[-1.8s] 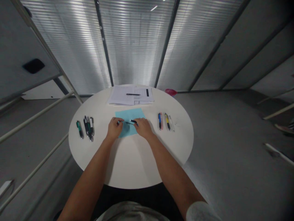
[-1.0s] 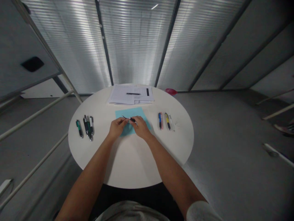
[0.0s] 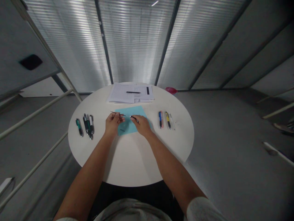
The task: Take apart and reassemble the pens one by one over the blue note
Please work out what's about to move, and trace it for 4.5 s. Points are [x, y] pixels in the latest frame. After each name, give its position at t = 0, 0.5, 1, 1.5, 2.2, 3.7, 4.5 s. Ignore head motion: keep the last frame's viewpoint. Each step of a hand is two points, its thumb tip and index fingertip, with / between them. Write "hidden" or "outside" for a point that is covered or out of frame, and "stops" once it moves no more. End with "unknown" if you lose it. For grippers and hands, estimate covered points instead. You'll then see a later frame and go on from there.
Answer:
white pen with black grip: [136, 119] [135, 120] [140, 116] [142, 119] [138, 118] [132, 119] [134, 122]
thin pen ink refill: [118, 114] [124, 115] [137, 110] [143, 108] hidden hidden hidden
left hand: [120, 112]/[119, 115] [126, 116]/[127, 118] [120, 129]/[122, 128] [124, 125]/[126, 126] [126, 119]/[126, 119] [125, 116]/[125, 116] [128, 118]/[127, 121]
right hand: [131, 119]/[130, 117] [130, 119]/[129, 118] [138, 113]/[134, 113] [145, 110]/[139, 111] [134, 116]/[133, 116] [131, 120]/[127, 117] [130, 122]/[129, 118]

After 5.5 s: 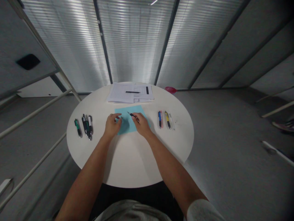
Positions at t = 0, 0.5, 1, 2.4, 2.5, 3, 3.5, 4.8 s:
left hand: [122, 119]/[122, 115] [122, 122]/[122, 117] [124, 120]/[125, 118] [124, 116]/[123, 115] [124, 116]/[123, 115] [126, 118]/[125, 118] [127, 119]/[126, 121] [126, 119]/[125, 118]
right hand: [133, 117]/[130, 115] [133, 118]/[131, 116] [132, 119]/[130, 117] [132, 120]/[126, 116] [132, 120]/[126, 116] [132, 121]/[126, 117] [131, 122]/[129, 120] [130, 121]/[129, 121]

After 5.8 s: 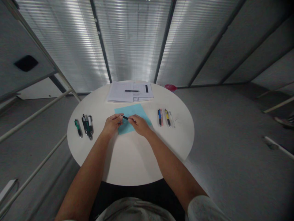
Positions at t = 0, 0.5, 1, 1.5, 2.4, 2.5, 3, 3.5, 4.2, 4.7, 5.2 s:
white pen with black grip: [130, 119] [130, 120] [129, 119] [128, 118] [130, 113] [131, 113] [141, 116] [145, 122] [144, 121] [141, 115] [135, 121]
left hand: [123, 117]/[123, 115] [122, 116]/[122, 114] [121, 116]/[121, 114] [120, 115]/[119, 113] [121, 115]/[120, 114] [121, 115]/[120, 114] [122, 123]/[123, 118] stops
right hand: [129, 120]/[128, 121] [129, 120]/[129, 120] [130, 119]/[130, 121] [129, 120]/[131, 119] [138, 111]/[138, 112] [138, 109]/[138, 113] [151, 105]/[147, 112] [151, 108]/[150, 114] [146, 106]/[145, 111] [135, 115]/[136, 114] [131, 122]/[129, 127]

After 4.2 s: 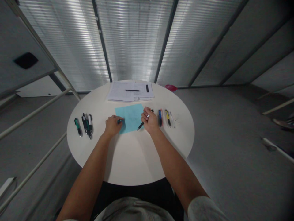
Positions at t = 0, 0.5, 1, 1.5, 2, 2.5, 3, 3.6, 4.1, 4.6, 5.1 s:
white pen with black grip: [145, 120] [141, 115] [136, 120] [137, 120] [141, 117] [141, 117] [155, 109] [156, 113] [156, 118] stops
white pen with black grip: [90, 123] [90, 123] [90, 123] [90, 123] [90, 123] [90, 123] [90, 123] [90, 123] [90, 123] [91, 122] [101, 116]
left hand: [121, 122]/[123, 120] [121, 122]/[123, 119] [120, 122]/[123, 120] [120, 122]/[123, 120] [120, 122]/[123, 120] [120, 121]/[123, 120] [120, 121]/[123, 120] [121, 121]/[123, 120] [120, 121]/[123, 120] [109, 119]/[107, 117] [103, 121]/[103, 115]
right hand: [147, 106]/[146, 111] [136, 115]/[137, 113] [131, 122]/[130, 126] [132, 121]/[132, 126] [137, 116]/[136, 109] [139, 114]/[138, 109] [153, 116]/[152, 109] [159, 115]/[157, 113] [141, 116]/[138, 114] [139, 119]/[136, 117] [139, 118]/[136, 117]

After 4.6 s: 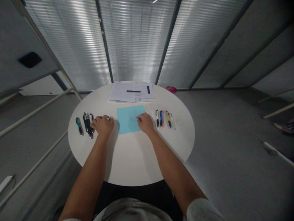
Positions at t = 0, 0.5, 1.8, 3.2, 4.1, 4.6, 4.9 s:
white pen with black grip: [92, 122] [101, 116] [133, 113] stops
left hand: [110, 119]/[108, 117] [104, 121]/[104, 115] [122, 114]/[121, 113] stops
right hand: [139, 119]/[136, 118] [140, 119]/[137, 118] [145, 109]/[142, 111] [143, 110]/[143, 111] [142, 110]/[142, 112] stops

